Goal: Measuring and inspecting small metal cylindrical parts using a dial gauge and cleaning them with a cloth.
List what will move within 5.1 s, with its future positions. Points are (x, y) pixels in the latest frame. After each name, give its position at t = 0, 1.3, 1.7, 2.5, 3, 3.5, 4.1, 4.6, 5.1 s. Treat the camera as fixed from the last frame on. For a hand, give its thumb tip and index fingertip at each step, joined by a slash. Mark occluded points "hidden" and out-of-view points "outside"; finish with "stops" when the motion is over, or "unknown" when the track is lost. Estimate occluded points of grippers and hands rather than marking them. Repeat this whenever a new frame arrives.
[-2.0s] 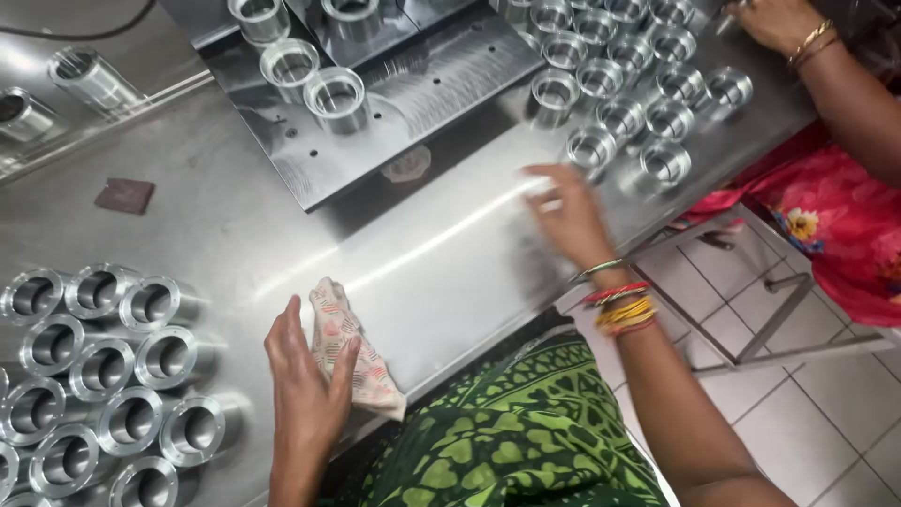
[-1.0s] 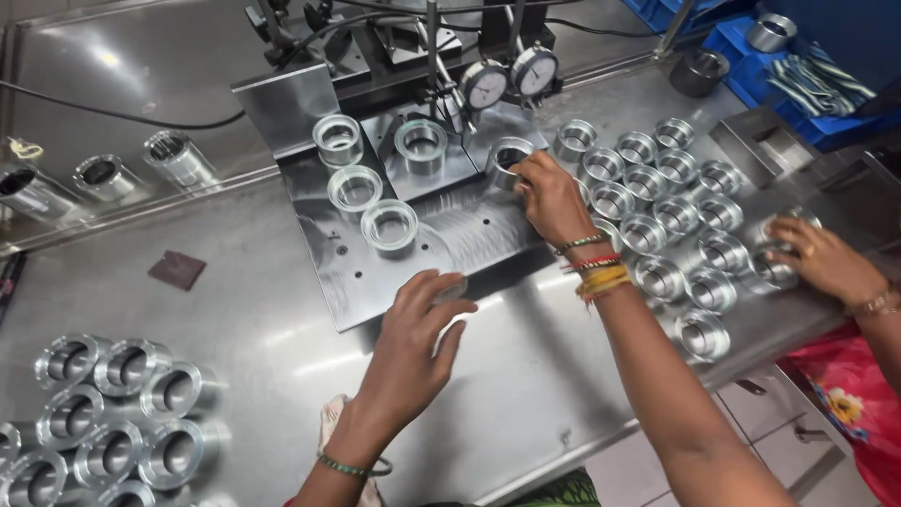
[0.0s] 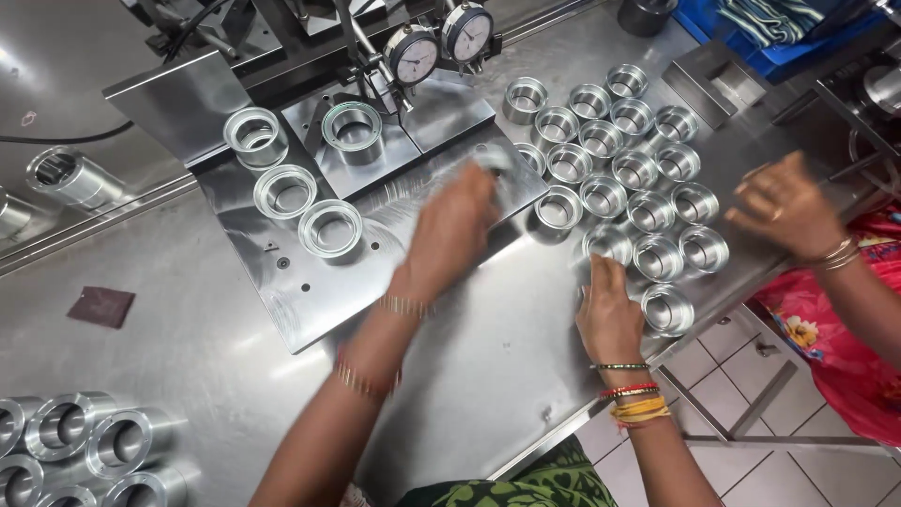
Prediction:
shiny steel ring: (489, 165) (439, 435) stops
shiny steel ring: (607, 246) (436, 88) (514, 240) (408, 371) (412, 377) stops
shiny steel ring: (556, 211) (556, 211) (589, 262) (452, 88) (446, 85) (524, 354) (492, 409) stops
shiny steel ring: (602, 199) (602, 199) (602, 199) (602, 199) (602, 199) (581, 163) (457, 92) (466, 131) (477, 347)
shiny steel ring: (567, 165) (567, 165) (567, 165) (567, 165) (567, 165) (567, 165) (567, 165) (586, 176) (584, 192)
left hand: (482, 206)/(486, 189) (462, 156)/(453, 101) (495, 271)/(495, 250) (440, 410)/(446, 360) (451, 150)/(457, 96) (514, 393)/(512, 378) (465, 231)/(464, 212) (463, 175)/(468, 153) (465, 379)/(473, 366)
right hand: (583, 287)/(595, 257) (533, 135)/(524, 113) (584, 285)/(589, 268) (473, 119)/(445, 105) (592, 241)/(607, 209) (577, 203)/(578, 187) (470, 123)/(448, 104) (584, 225)/(579, 195) (587, 211)/(594, 199)

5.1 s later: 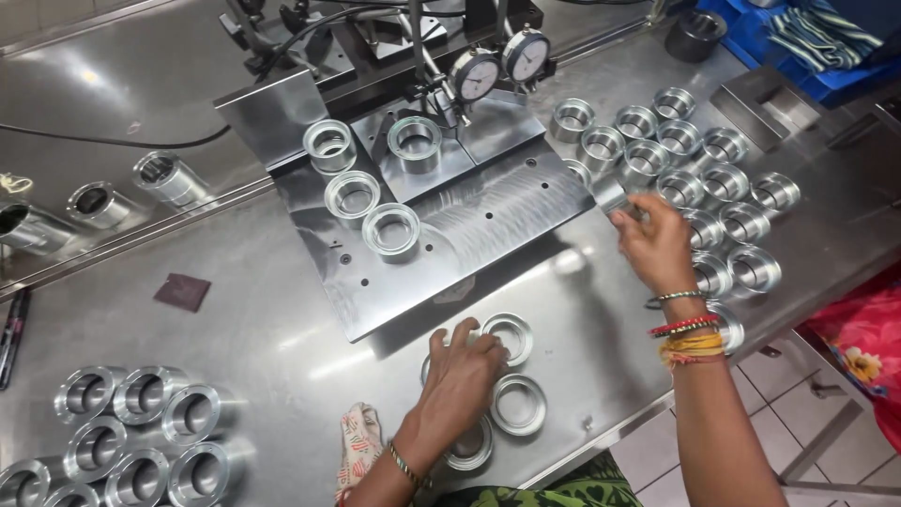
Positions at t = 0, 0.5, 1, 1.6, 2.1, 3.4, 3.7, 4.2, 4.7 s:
shiny steel ring: (438, 370) (379, 392) stops
shiny steel ring: (505, 339) (434, 360) stops
shiny steel ring: (615, 199) (489, 115) (482, 109) (561, 353) (531, 402) (531, 402) (494, 420) (480, 426) (480, 426)
shiny steel ring: (574, 175) (574, 175) (574, 175) (591, 171) (501, 111) (503, 336) (498, 348) (485, 350) (485, 350)
shiny steel ring: (601, 146) (601, 146) (601, 146) (601, 146) (601, 146) (526, 147) (495, 113) (487, 103) (568, 347)
shiny steel ring: (680, 189) (680, 189) (680, 189) (680, 189) (680, 189) (680, 189) (680, 189) (644, 189) (623, 228)
left hand: (492, 369)/(501, 358) (451, 398)/(440, 373) (490, 175)/(496, 123) (545, 375)/(543, 370) (540, 305)/(514, 309) (510, 404)/(501, 352) (480, 410)/(500, 359) (495, 164)/(501, 118) (550, 377)/(554, 366)
right hand: (617, 217)/(625, 206) (504, 143)/(482, 127) (599, 210)/(579, 184) (593, 190)/(597, 175) (508, 131)/(492, 119) (543, 165)/(538, 151) (509, 140)/(489, 126) (613, 187)/(623, 168) (624, 237)/(629, 233)

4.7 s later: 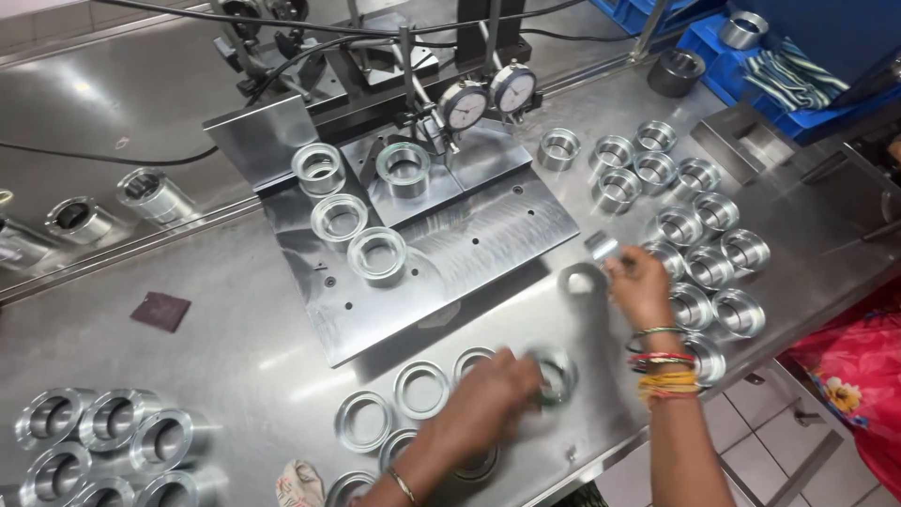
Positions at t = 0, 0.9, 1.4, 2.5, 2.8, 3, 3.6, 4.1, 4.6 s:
shiny steel ring: (550, 376) (518, 448) stops
shiny steel ring: (605, 253) (471, 124) (565, 284) (512, 392) stops
shiny steel ring: (662, 262) (662, 262) (633, 281) (465, 134) (467, 137) (511, 208) (488, 334) (421, 331) (421, 331)
shiny steel ring: (677, 227) (677, 227) (677, 227) (677, 227) (623, 239) (618, 284) (508, 168) (474, 119) (498, 174)
left hand: (532, 405)/(536, 394) (480, 191)/(468, 142) (553, 318)/(550, 301) (481, 220)/(464, 168) (479, 178)/(481, 144) (515, 243)/(509, 230) (517, 354)/(481, 360) (491, 200)/(479, 166) (500, 206)/(499, 190)
right hand: (606, 262)/(611, 259) (495, 160)/(477, 136) (621, 302)/(630, 280) (480, 166)/(467, 149) (603, 243)/(616, 224) (604, 298)/(614, 281) (528, 190)/(516, 175) (482, 154)/(466, 137) (602, 226)/(610, 191)

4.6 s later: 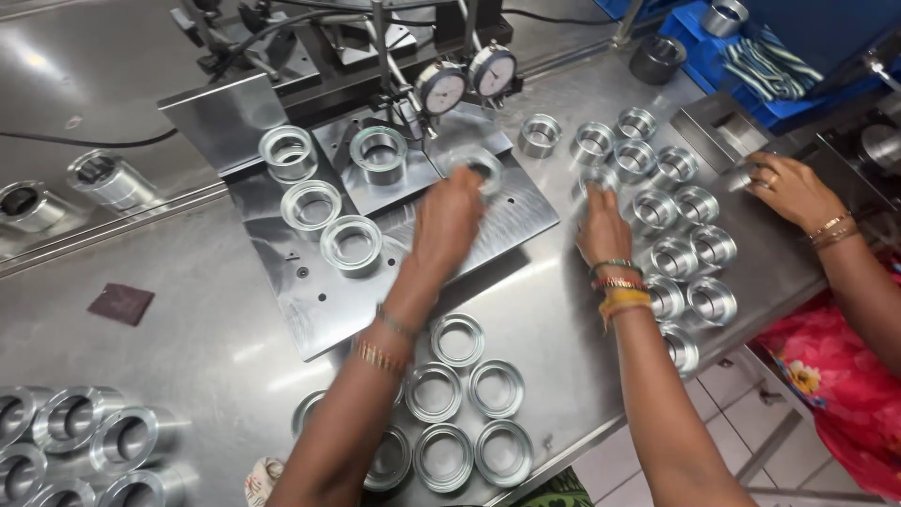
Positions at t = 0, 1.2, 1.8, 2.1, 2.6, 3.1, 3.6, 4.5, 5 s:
shiny steel ring: (476, 172) (417, 330) stops
shiny steel ring: (597, 184) (456, 118) (530, 297) (507, 309) (478, 347) (462, 316) stops
shiny steel ring: (674, 348) (674, 348) (648, 342) (644, 337) (585, 286) (466, 137) (473, 150) (529, 381) (529, 381)
shiny steel ring: (662, 297) (662, 297) (662, 297) (662, 297) (662, 297) (662, 297) (662, 297) (648, 269) (472, 134)
left hand: (479, 202)/(477, 186) (456, 186)/(454, 121) (526, 331)/(523, 307) (522, 337)/(494, 332) (478, 351)/(467, 343) (474, 370)/(435, 320) (470, 359)/(438, 312) (467, 346)/(438, 304) (455, 345)/(439, 311)
right hand: (582, 221)/(589, 185) (465, 148)/(452, 129) (642, 343)/(666, 321) (623, 366)/(633, 341) (587, 310)/(593, 297) (466, 164)/(458, 150) (479, 173)/(474, 162) (623, 287)/(634, 272) (485, 158)/(478, 145)

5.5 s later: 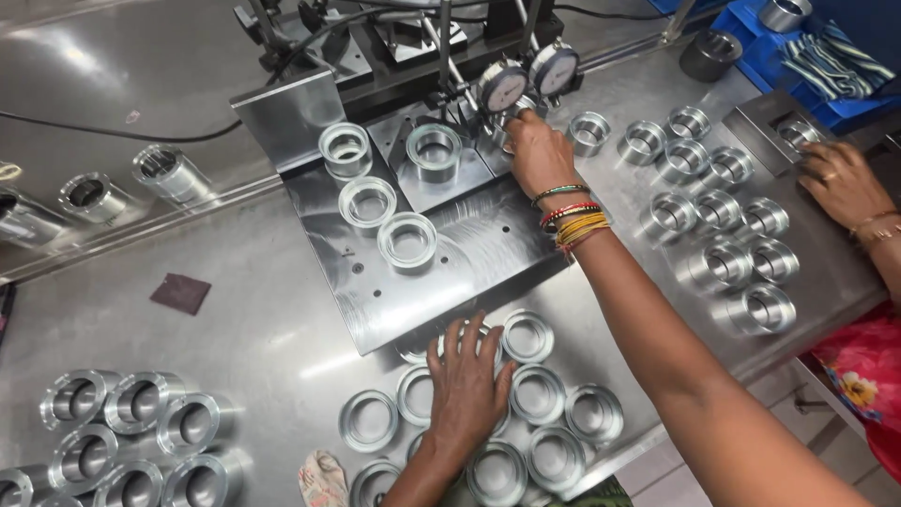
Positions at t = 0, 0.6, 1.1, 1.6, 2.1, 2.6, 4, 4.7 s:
shiny steel ring: (521, 120) (604, 329) (564, 339) stops
shiny steel ring: (767, 307) (767, 307) (732, 324) (546, 181) (510, 117) (572, 285) (540, 294) (540, 294)
shiny steel ring: (672, 214) (672, 214) (672, 214) (672, 214) (672, 214) (672, 214) (491, 137) (598, 264)
left hand: (513, 367)/(496, 330) (515, 355)/(492, 318) (513, 355)/(505, 322) (515, 363)/(510, 338) (509, 359)/(504, 334) (524, 360)/(497, 309) (512, 361)/(494, 333) (520, 356)/(501, 327)
right hand: (513, 141)/(510, 134) (606, 352)/(600, 334) (706, 322)/(724, 314) (567, 198)/(561, 182) (510, 137)/(500, 127) (581, 300)/(588, 289) (506, 160)/(499, 146) (607, 275)/(611, 262)

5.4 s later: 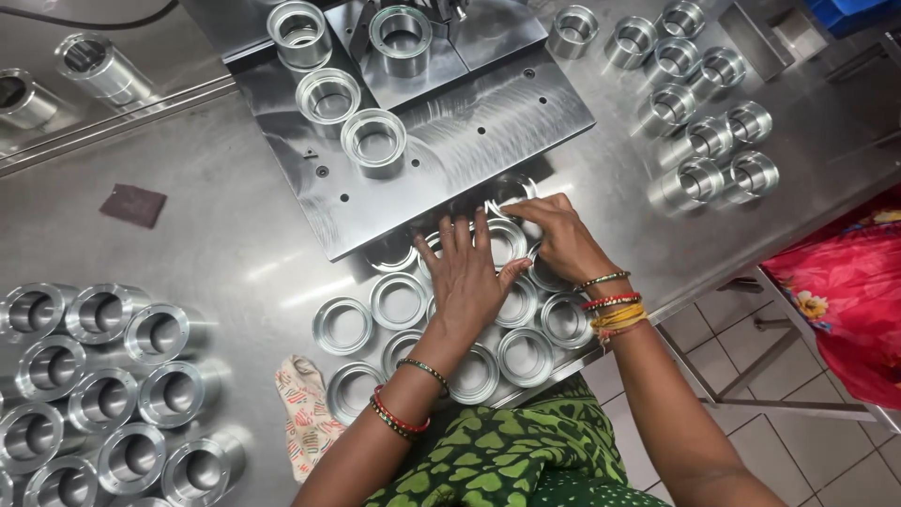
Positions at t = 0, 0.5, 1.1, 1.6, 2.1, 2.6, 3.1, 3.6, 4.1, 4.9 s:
shiny steel ring: (500, 242) (478, 242) stops
shiny steel ring: (518, 204) (482, 195) stops
shiny steel ring: (698, 179) (674, 176) (482, 48) (475, 20) (565, 201) (521, 204) stops
shiny steel ring: (708, 137) (708, 137) (708, 137) (708, 137) (708, 137) (670, 118) (578, 101) outside (549, 129) (574, 244)
shiny steel ring: (672, 104) (672, 104) (672, 104) (672, 104) (672, 104) (672, 104) (672, 104) (672, 104) (672, 104) (629, 120)
left hand: (530, 262)/(475, 209) (525, 273)/(489, 215) (518, 275)/(486, 219) (517, 272)/(487, 218) (519, 267)/(494, 212) (505, 260)/(479, 208) (506, 265)/(481, 211) (504, 261)/(480, 212) stops
right hand: (548, 236)/(509, 203) (648, 201)/(666, 177) (500, 79)/(493, 65) (473, 50)/(469, 32) (573, 213)/(578, 204) (642, 158)/(664, 125) (585, 135)/(595, 116) (463, 41)/(459, 24) (559, 159)/(569, 146) (601, 148)/(616, 127)

